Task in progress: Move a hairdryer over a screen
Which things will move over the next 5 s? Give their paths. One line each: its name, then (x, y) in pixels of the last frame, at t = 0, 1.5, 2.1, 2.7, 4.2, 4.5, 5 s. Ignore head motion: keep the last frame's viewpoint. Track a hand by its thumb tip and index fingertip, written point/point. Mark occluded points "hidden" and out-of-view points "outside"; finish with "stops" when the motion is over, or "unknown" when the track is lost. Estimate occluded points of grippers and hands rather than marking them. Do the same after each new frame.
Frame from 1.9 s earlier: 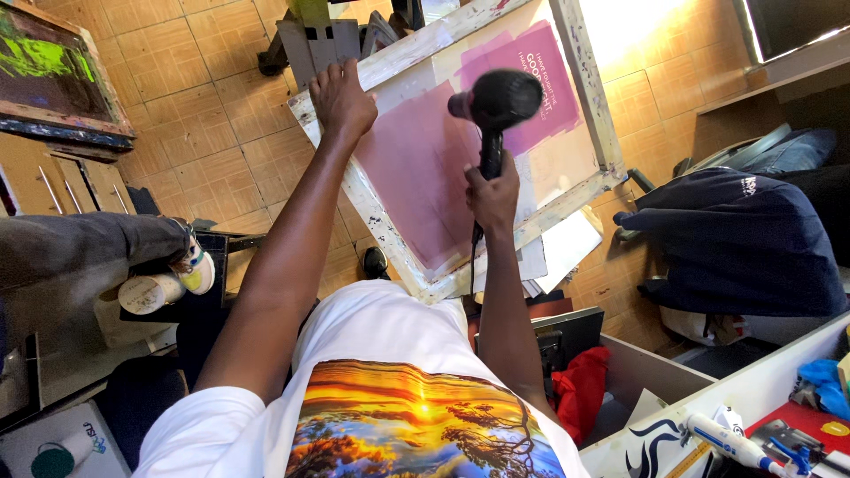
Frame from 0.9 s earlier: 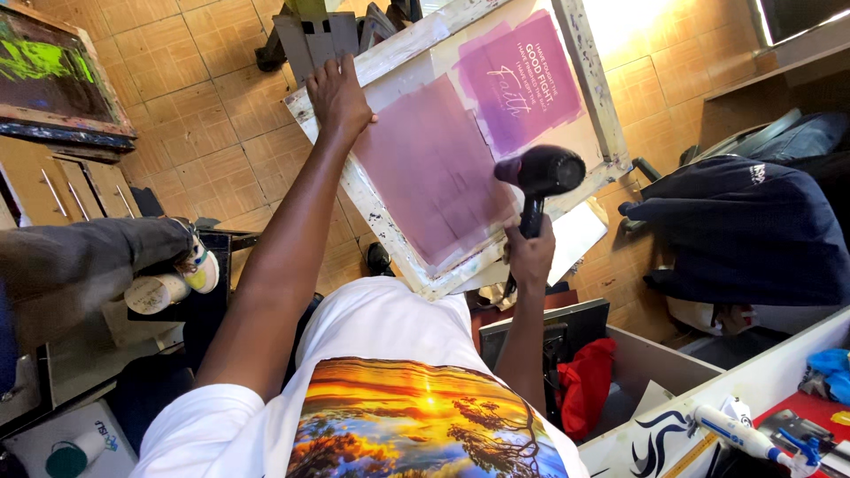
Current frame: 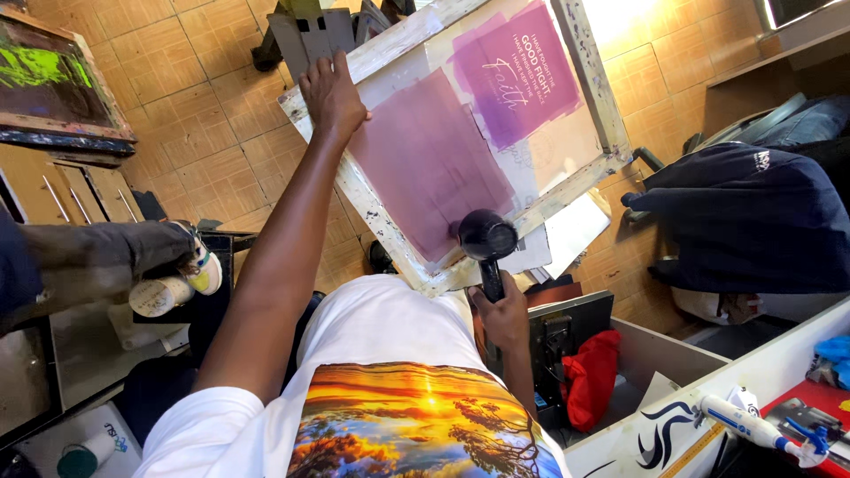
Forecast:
black hairdryer: (486, 240) (474, 242) (496, 238) (528, 197) (409, 122) (411, 168) (504, 235)
left hand: (373, 114)/(340, 55) (376, 112)/(340, 57) (375, 112)/(340, 55) (372, 111)/(339, 55) (354, 81)/(340, 53) (368, 93)/(340, 54) (365, 104)/(338, 55)
right hand: (472, 288)/(486, 293) (463, 292)/(471, 291) (476, 287)/(488, 293) (496, 243)/(507, 246) (406, 190)/(414, 179) (408, 227)/(417, 214) (487, 287)/(498, 286)

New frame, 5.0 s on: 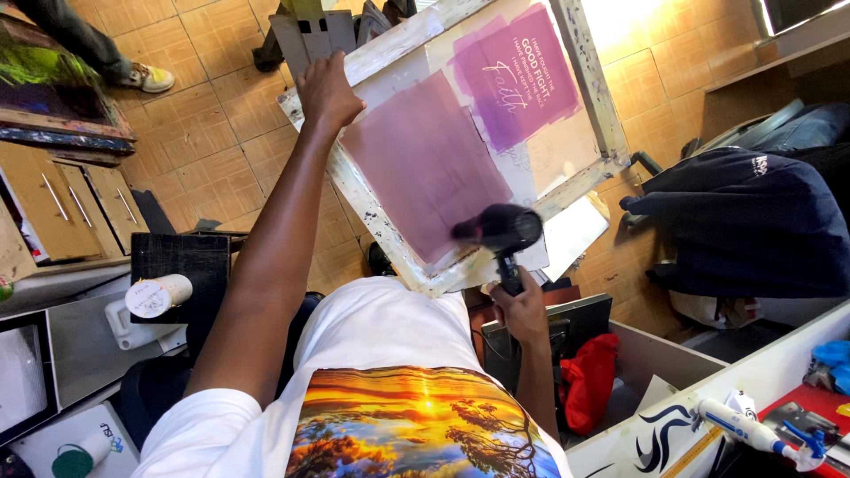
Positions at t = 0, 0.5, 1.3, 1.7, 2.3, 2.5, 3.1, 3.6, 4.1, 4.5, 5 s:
black hairdryer: (505, 234) (541, 213) (515, 143) (493, 102) (441, 86) (415, 114) (399, 140) (445, 219) (523, 225) (533, 218) (530, 164)
left hand: (367, 102)/(341, 53) (367, 105)/(340, 53) (368, 112)/(336, 55) (362, 109)/(337, 56) (357, 87)/(337, 54) (351, 82)/(339, 56) (360, 81)/(338, 54) (369, 112)/(339, 59) (366, 118)/(337, 54) (363, 119)/(337, 55) (366, 108)/(337, 56)
right hand: (487, 286)/(499, 285) (508, 259)/(520, 259) (484, 197)/(497, 202) (465, 164)/(482, 164) (423, 153)/(438, 138) (404, 181)/(416, 163) (389, 205)/(401, 187) (439, 274)/(447, 257) (489, 268)/(502, 271) (502, 259)/(511, 263) (494, 207)/(505, 216)

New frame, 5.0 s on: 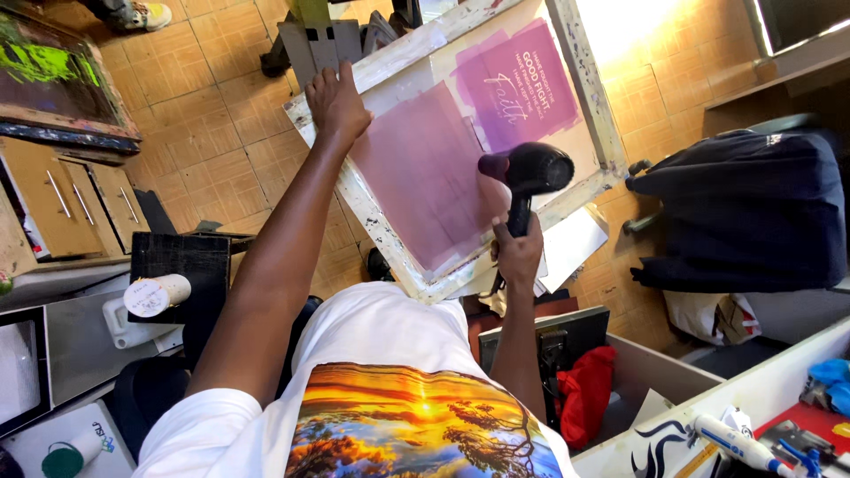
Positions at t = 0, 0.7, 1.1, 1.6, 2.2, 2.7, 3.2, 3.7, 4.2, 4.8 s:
black hairdryer: (533, 174) (441, 109) (400, 160) (450, 229) (548, 237) (545, 209) (509, 133) (471, 87) (409, 115) (410, 137)
left hand: (373, 115)/(346, 64) (366, 93)/(345, 64) (370, 86)/(345, 63) (374, 125)/(344, 64) (381, 132)/(345, 68) (374, 126)/(344, 68) (373, 124)/(342, 64) (365, 116)/(346, 72) (341, 113)/(332, 84) (334, 121)/(313, 89)
right hand: (496, 216)/(507, 224) (423, 168)/(436, 158) (394, 218)/(406, 212) (442, 283)/(451, 276) (515, 277)/(528, 288) (509, 247)/(521, 257) (477, 183)/(495, 189) (452, 145)/(469, 151) (402, 180)/(414, 170) (401, 203)/(417, 199)

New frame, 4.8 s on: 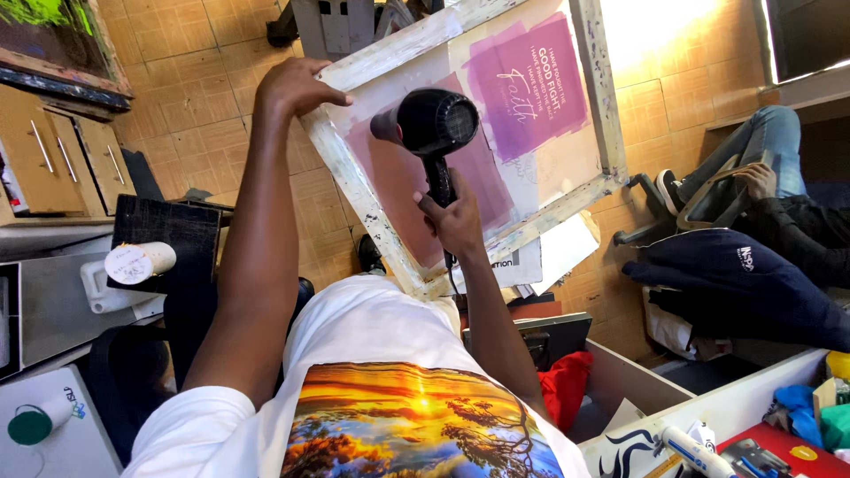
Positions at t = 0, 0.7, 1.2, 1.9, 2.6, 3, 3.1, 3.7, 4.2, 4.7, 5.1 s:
black hairdryer: (432, 127) (444, 138) (502, 235) (562, 166) (492, 150) (513, 247) (538, 257) (734, 349) (794, 408) (537, 231) (483, 204)
white-framed printing screen with purple patches: (467, 134) (467, 129) (474, 128) (485, 125) (484, 123) (496, 121) (499, 118) (570, 84) (499, 184) (485, 174) (481, 178)
left hand: (351, 102)/(332, 65) (349, 126)/(338, 132) (366, 117)/(342, 128) (369, 116)/(347, 121) (376, 109)/(356, 111) (392, 104)/(371, 103) (394, 91)/(371, 80) (419, 104)/(377, 82) (356, 168)/(372, 174) (368, 213)/(379, 205) (350, 205)/(355, 201)
right hand: (416, 194)/(431, 192) (425, 206)/(438, 203) (482, 285)/(493, 290) (519, 214)/(531, 213) (464, 219)/(476, 209) (489, 300)/(499, 296) (505, 299)/(516, 301) (631, 355)/(668, 349) (673, 408)/(717, 406) (506, 286)/(518, 274) (466, 262)/(475, 250)

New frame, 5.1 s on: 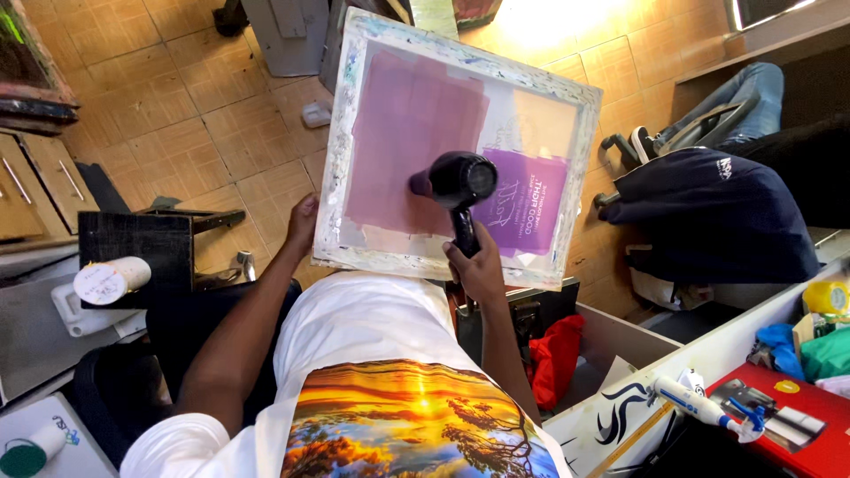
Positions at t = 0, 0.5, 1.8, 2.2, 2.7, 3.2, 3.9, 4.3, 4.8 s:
black hairdryer: (458, 185) (382, 188) (513, 139) (503, 85) (418, 44) (376, 50) (371, 146) (406, 196) (492, 212)
left hand: (323, 199)/(327, 194) (322, 191)/(330, 189) (414, 225)/(401, 186) (396, 218)/(375, 181) (389, 218)/(368, 183) (389, 223)/(367, 186) (375, 219)/(333, 180) (390, 238)/(353, 184) (421, 242)/(406, 188)
right hand: (447, 246)/(455, 232) (390, 250)/(396, 240) (483, 197)/(492, 197) (477, 147)/(487, 143) (410, 120)/(419, 111) (381, 130)/(388, 122) (381, 214)/(387, 207) (410, 259)/(415, 246) (471, 267)/(479, 267)

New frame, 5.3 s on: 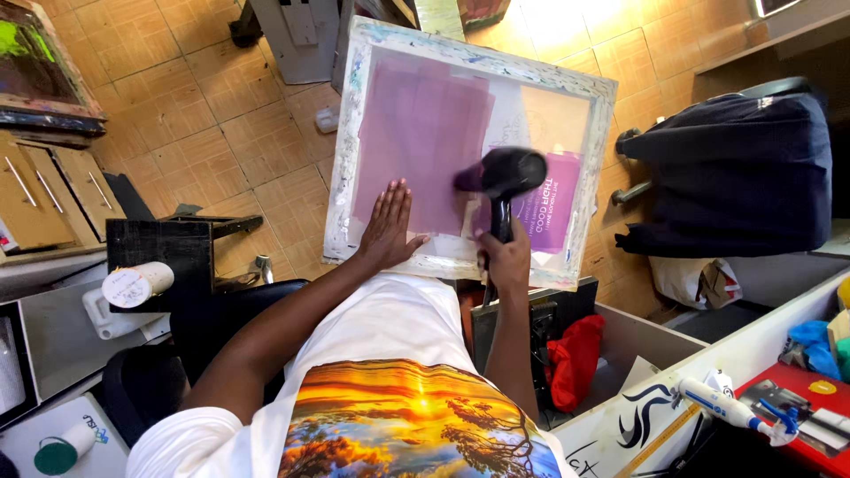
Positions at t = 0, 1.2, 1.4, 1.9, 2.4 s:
black hairdryer: (506, 178) (471, 213) (501, 213) (525, 193) (590, 349)
white-framed printing screen with purple patches: (467, 157) (475, 159) (478, 156) (476, 158) (512, 194)
left hand: (428, 241)/(409, 193) (411, 234)/(407, 186) (431, 220)/(429, 176) (446, 199)/(451, 174) (525, 286)/(532, 276)
right hand: (478, 232)/(490, 231) (466, 271)/(473, 263) (482, 270)/(491, 264) (499, 251)/(508, 240) (554, 385)/(558, 383)

